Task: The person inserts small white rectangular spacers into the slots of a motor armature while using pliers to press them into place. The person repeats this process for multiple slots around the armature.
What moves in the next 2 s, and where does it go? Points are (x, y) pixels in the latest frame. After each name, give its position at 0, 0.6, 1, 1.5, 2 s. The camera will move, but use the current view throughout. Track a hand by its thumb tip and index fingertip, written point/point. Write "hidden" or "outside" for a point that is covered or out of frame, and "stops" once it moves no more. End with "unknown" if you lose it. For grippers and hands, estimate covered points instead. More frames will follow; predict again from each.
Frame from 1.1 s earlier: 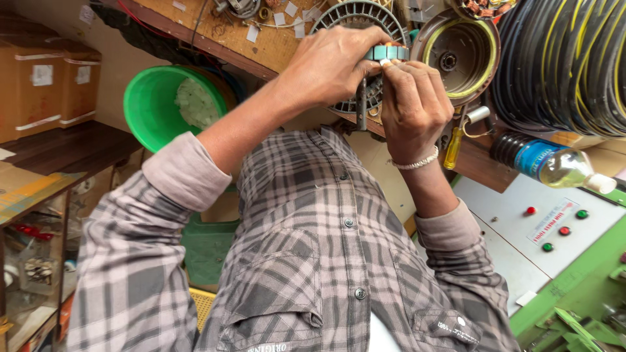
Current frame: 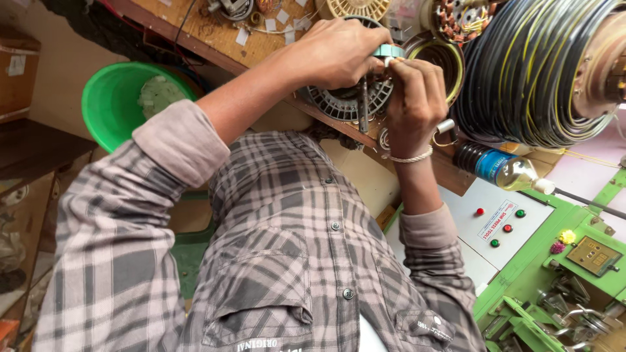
teal motor armature with copper windings and shaft: (381, 52) (385, 72) (375, 91) stops
small white spacer: (387, 62) (388, 82) (379, 104) hidden hidden
left hand: (381, 67)/(382, 45) (378, 88)/(386, 64) (380, 114)/(387, 69) (381, 104)/(382, 69) (380, 110)/(376, 67)
right hand: (398, 69)/(399, 63) (389, 82)/(409, 69) (376, 103)/(396, 76) (380, 99)/(397, 74) (377, 107)/(400, 76)

